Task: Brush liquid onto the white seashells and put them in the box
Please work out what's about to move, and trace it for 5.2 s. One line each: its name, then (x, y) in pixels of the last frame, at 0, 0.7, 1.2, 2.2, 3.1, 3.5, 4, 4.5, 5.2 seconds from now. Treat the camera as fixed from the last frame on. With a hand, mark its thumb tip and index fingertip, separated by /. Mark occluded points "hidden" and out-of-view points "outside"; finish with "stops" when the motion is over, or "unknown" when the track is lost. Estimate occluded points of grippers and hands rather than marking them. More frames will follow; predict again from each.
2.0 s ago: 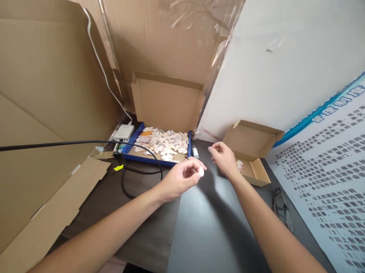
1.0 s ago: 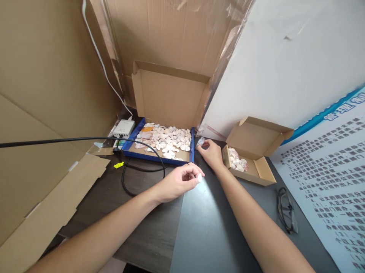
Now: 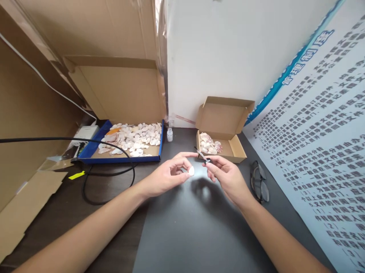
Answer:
white seashell: (191, 171) (185, 170) (185, 172) (186, 173) (184, 174) (184, 173) (186, 173) (186, 174) (189, 178)
small brush with black cap handle: (204, 159) (202, 169) (202, 170) (203, 169) (204, 170) (202, 171) (204, 169) (202, 171) (205, 174)
left hand: (195, 175)/(192, 177) (188, 172)/(184, 174) (189, 173)/(184, 175) (189, 176)/(185, 177) (188, 178)/(184, 176) (189, 177)/(185, 177) (189, 177)/(185, 177) (190, 177)/(186, 178) (186, 182)/(189, 183)
right hand: (205, 163)/(202, 160) (207, 171)/(202, 168) (207, 172)/(203, 170) (208, 171)/(209, 169) (208, 169)/(210, 168) (206, 170)/(208, 170) (208, 169)/(210, 168) (206, 171)/(209, 169) (211, 172)/(213, 170)

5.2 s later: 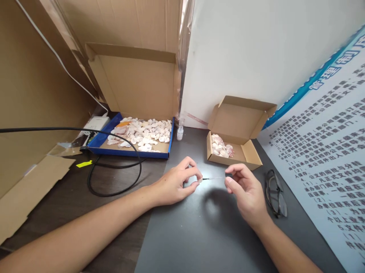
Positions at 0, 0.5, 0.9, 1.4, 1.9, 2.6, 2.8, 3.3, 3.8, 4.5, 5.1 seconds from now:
left hand: (197, 184)/(199, 185) (202, 182)/(198, 184) (205, 183)/(198, 183) (205, 183)/(198, 183) (204, 181)/(197, 181) (204, 179)/(195, 178) (204, 179)/(196, 178) (206, 181)/(196, 178) (202, 179)/(196, 178) (200, 179)/(195, 176) (200, 181)/(196, 177)
right hand: (225, 176)/(226, 174) (224, 175)/(225, 174) (224, 175)/(225, 173) (224, 175)/(226, 172) (223, 174)/(226, 172) (218, 178)/(220, 175) stops

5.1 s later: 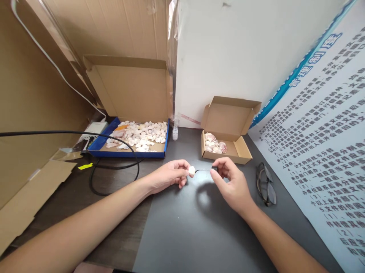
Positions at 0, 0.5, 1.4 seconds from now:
white seashell: (192, 171) (190, 175) (204, 182)
left hand: (193, 175)/(190, 172) (193, 178)/(188, 177) (206, 182)/(201, 186)
right hand: (211, 170)/(213, 169) (206, 173)/(209, 172) (204, 173)/(213, 172)

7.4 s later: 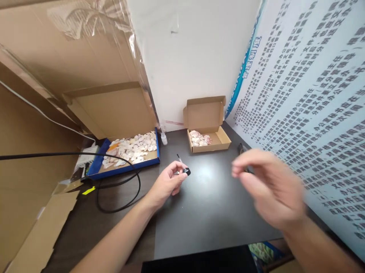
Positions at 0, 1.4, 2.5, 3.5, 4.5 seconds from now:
white seashell: hidden (182, 168) (186, 164) (182, 176) (185, 169)
small brush with black cap handle: (184, 166) (191, 153) (187, 157) (184, 176) (184, 165)
left hand: (191, 172)/(186, 170) (185, 171)/(183, 169) (179, 174)/(182, 157) (177, 168)/(190, 174) (185, 170)/(184, 173)

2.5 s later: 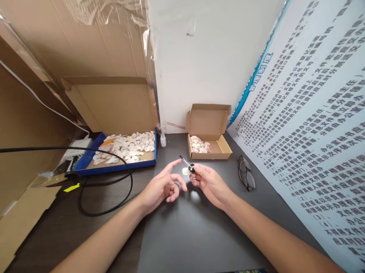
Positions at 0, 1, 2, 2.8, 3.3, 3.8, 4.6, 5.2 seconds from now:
white seashell: (185, 171) (180, 184) (183, 177) (178, 170) (178, 172) (178, 174) (179, 176) (179, 177)
small brush with black cap handle: (188, 164) (182, 184) (183, 172) (189, 166) (191, 172) (191, 172) stops
left hand: (177, 182)/(181, 162) (175, 174)/(189, 183) (184, 177)/(182, 181) (180, 170)/(176, 177) (180, 173)/(176, 179) (181, 174)/(177, 180) (181, 176)/(177, 181) (184, 177)/(178, 182)
right hand: (194, 166)/(188, 170) (187, 184)/(184, 185) (188, 173)/(185, 176) (193, 168)/(194, 166) (196, 174)/(199, 171) (196, 173)/(199, 170) (196, 175)/(200, 172) (196, 177)/(200, 174)

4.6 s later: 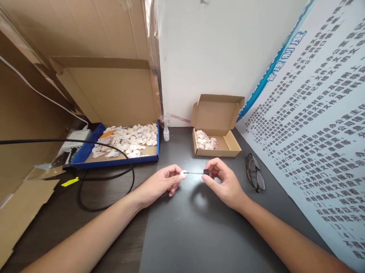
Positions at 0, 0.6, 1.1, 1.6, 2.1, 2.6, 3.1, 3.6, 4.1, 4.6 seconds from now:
left hand: (186, 175)/(181, 179) (189, 177)/(182, 181) (191, 180)/(182, 183) (191, 181)/(182, 184) (191, 180)/(182, 184) (192, 180)/(182, 184) (186, 176)/(180, 179) stops
right hand: (203, 174)/(207, 171) (202, 176)/(206, 173) (204, 175)/(207, 172) (203, 177)/(206, 173) (204, 175)/(208, 173) (204, 176)/(208, 173) (203, 178)/(208, 176) (201, 180)/(206, 177) (199, 182)/(205, 179) (201, 184)/(205, 180)

